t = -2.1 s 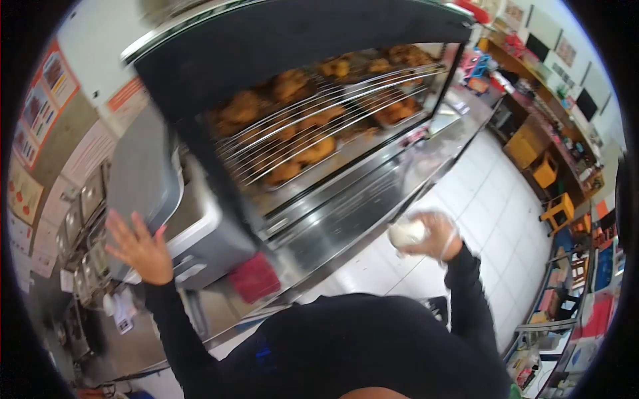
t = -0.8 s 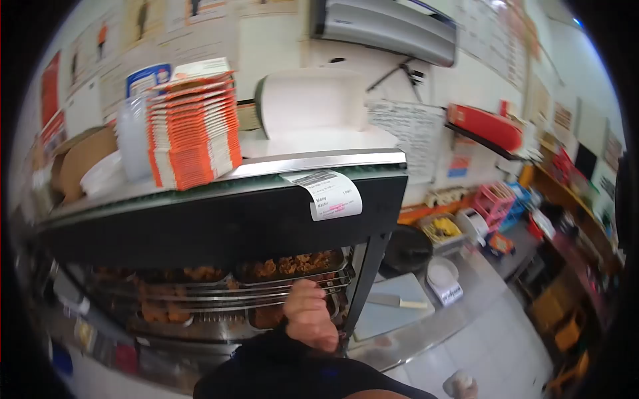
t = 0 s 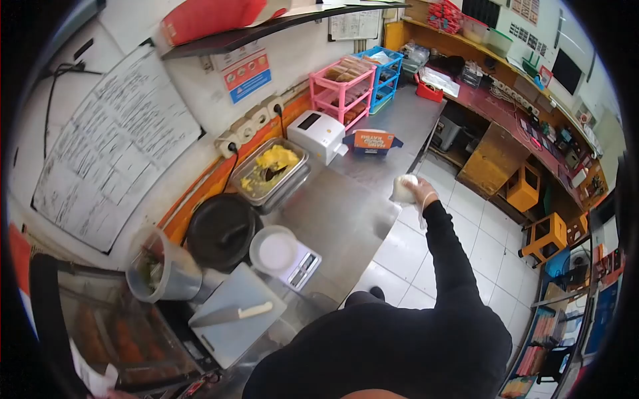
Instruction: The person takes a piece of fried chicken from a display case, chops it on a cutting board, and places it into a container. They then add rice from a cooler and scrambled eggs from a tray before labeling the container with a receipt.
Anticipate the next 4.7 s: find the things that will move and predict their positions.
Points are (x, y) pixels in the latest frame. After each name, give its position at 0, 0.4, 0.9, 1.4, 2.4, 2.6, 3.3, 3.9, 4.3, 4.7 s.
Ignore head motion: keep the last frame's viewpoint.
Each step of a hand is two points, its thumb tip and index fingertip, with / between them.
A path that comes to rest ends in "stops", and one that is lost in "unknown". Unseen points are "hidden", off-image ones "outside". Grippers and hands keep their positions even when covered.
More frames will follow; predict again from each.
wrapped white rice ball: (404, 189) (388, 161) (374, 141) hidden hidden hidden hidden hidden hidden hidden
white printed receipt: (92, 377) (127, 324) (312, 146) (317, 237) (211, 332) (210, 329) (234, 340) (240, 346) (255, 354) (310, 327)
black serving spoon: (272, 171) (272, 171) (272, 171) (272, 171) (272, 171) (262, 158) (280, 168) (281, 159) (283, 152) (284, 145)

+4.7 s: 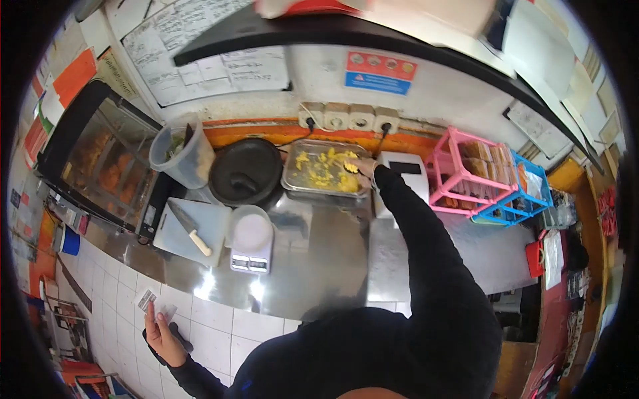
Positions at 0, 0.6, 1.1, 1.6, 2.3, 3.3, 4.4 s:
white printed receipt: (148, 300) (263, 302) (282, 311) (288, 308) (259, 319) (204, 195) hidden
black serving spoon: (351, 167) (442, 239) (424, 254) (430, 250) (440, 220) (327, 173) (327, 173)
scrambled egg portion: (350, 168) (443, 241) (428, 259) (431, 255) (435, 249) stops
left hand: (158, 316)/(151, 302) (267, 322)/(251, 300) (288, 327)/(268, 307) (291, 324)/(276, 303) (266, 334)/(249, 316) (261, 216)/(213, 193) (182, 139)/(168, 128)
right hand: (347, 159)/(350, 171) (444, 246)/(446, 247) (436, 263)/(436, 253) (442, 256)/(442, 246) (451, 224)/(452, 214) (295, 154)/(288, 140) (281, 201)/(280, 187)

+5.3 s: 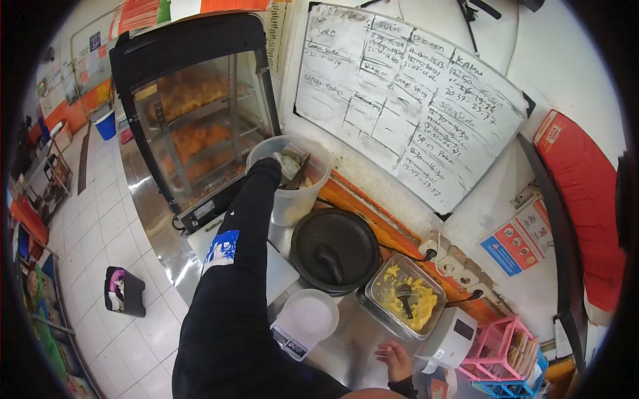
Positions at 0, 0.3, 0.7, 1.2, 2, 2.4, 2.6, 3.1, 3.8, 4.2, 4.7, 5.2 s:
wrapped white rice ball: (443, 389) (443, 389) (443, 389) (443, 389) (443, 389) (443, 389) (443, 389) hidden hidden hidden hidden outside
white printed receipt: hidden hidden (271, 153) outside outside outside outside outside outside outside outside outside
orange and white takeaway box: (443, 385) (443, 385) (443, 385) (443, 385) (443, 385) (443, 385) (442, 388) (438, 391) (440, 385) (440, 383) (441, 386) outside
scrambled egg portion: (436, 397) (436, 397) (436, 397) (436, 397) (436, 397) (436, 397) (436, 397) outside hidden hidden hidden outside
small clear packet of greens: hidden hidden (287, 139) outside (486, 391) (451, 385) (451, 385) (440, 391) (441, 385) (446, 391) (453, 398) outside
left hand: (280, 174)/(275, 166) (279, 166)/(271, 157) (286, 136)/(282, 146) outside outside outside outside outside outside outside outside outside
right hand: (389, 348)/(388, 342) (398, 362)/(395, 355) (397, 371)/(394, 363) outside (490, 391)/(490, 390) (461, 386)/(466, 380) outside/(456, 398) outside outside outside outside outside

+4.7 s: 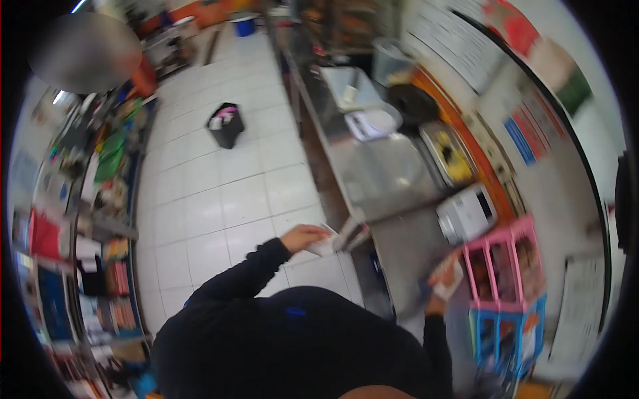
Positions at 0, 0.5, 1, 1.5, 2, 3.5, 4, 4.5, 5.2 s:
wrapped white rice ball: hidden (438, 335) (438, 345) (437, 355) stops
white printed receipt: (323, 241) (384, 315) (443, 387) (450, 384) (451, 382) hidden hidden (461, 389) (461, 389)
orange and white takeaway box: (446, 275) (442, 324) (446, 344) (440, 345) stops
scrambled egg portion: hidden (432, 328) (439, 345) stops
small clear packet of greens: (448, 300) (448, 317) (456, 343) stops
black marker pen: hidden hidden hidden outside outside (446, 393) outside outside hidden
left hand: (323, 237)/(328, 235) (383, 310)/(385, 306) (440, 388)/(440, 386) (438, 389)/(449, 388) (439, 388)/(452, 378) unknown
right hand: (430, 297)/(432, 295) (432, 344)/(431, 340) (440, 364)/(443, 359) outside outside (444, 391)/(444, 391) outside outside (514, 385)/(526, 379)

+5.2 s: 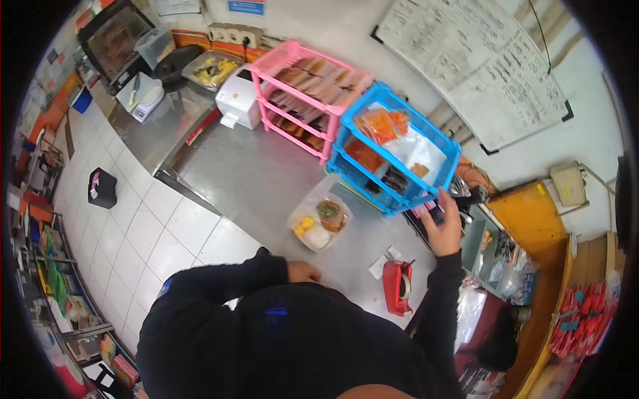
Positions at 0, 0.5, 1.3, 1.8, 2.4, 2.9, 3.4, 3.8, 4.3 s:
left hand: (319, 287)/(315, 284) (249, 225)/(245, 224) (199, 210)/(201, 210) (188, 216)/(190, 216) (191, 216)/(193, 215) (194, 215)/(196, 216) (197, 214)/(199, 214) (200, 212)/(203, 211) (202, 214)/(204, 214)
right hand: (423, 211)/(442, 191) (265, 96)/(271, 97) unknown

